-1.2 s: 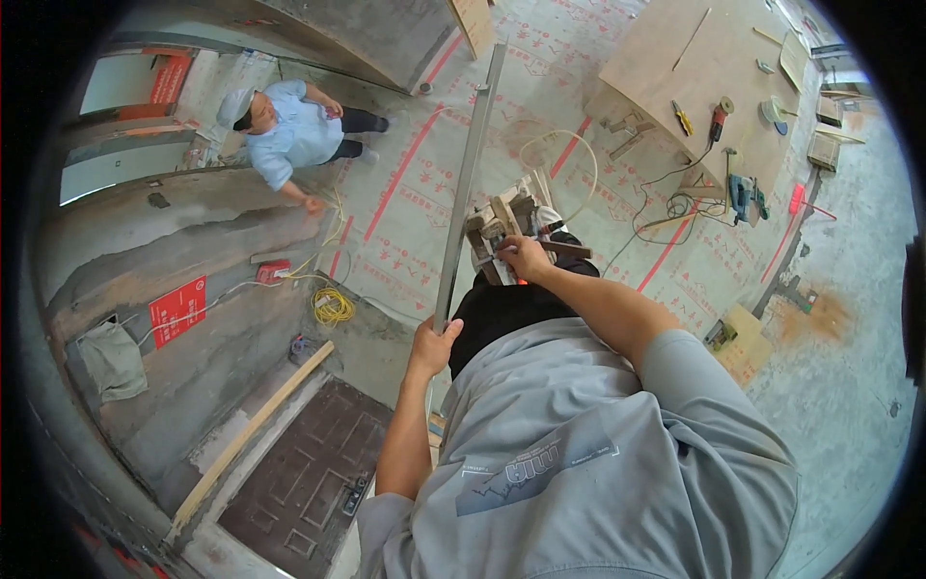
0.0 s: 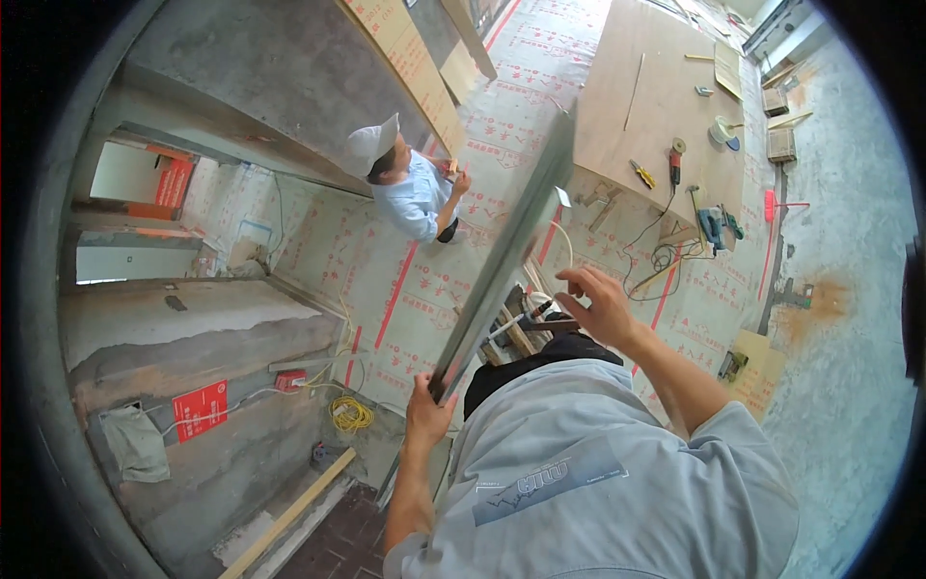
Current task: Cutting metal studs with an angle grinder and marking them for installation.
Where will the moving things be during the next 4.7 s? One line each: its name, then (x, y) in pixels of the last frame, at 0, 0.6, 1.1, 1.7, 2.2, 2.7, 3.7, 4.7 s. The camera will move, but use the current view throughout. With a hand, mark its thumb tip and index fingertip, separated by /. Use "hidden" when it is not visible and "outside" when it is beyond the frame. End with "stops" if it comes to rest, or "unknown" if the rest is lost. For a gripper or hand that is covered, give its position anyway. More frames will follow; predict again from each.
long metal stud channel: (475, 321) (346, 294) (365, 273) (371, 266) (355, 274) (344, 297) (355, 330) (413, 328)
yellow and black tin snips: (642, 174) (642, 174) (642, 174) (642, 174) (642, 174) (603, 220) (507, 272) (497, 283)
left hand: (456, 396)/(431, 375) (405, 398)/(383, 369) (416, 370)/(407, 361) (395, 345)/(406, 356) (381, 366)/(396, 379) (383, 391)/(397, 408) (401, 385)/(409, 385) (415, 383)/(419, 397)
right hand: (559, 299)/(560, 280) (652, 330)/(656, 332) (627, 313)/(632, 312) (629, 299)/(634, 297) (645, 255)/(658, 247) (621, 229)/(643, 209) (531, 312)/(518, 308) (493, 353)/(487, 342)

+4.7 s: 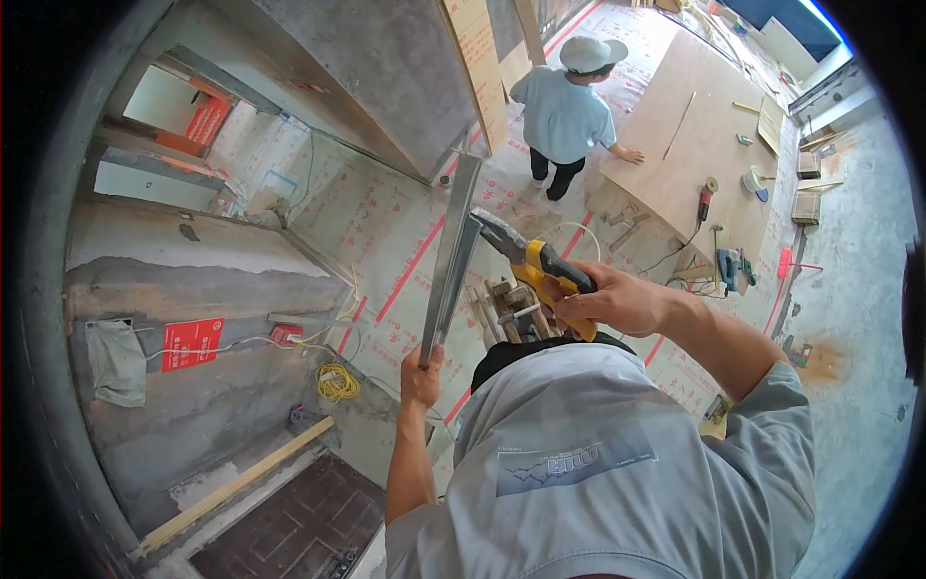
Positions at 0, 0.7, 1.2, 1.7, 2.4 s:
yellow and black tin snips: (535, 263) (554, 255) (567, 256) (574, 257) (575, 259)
right hand: (549, 306)/(539, 299) (543, 298)/(548, 283) (544, 299)/(542, 267) (553, 297)/(548, 271) (571, 300)/(572, 287)

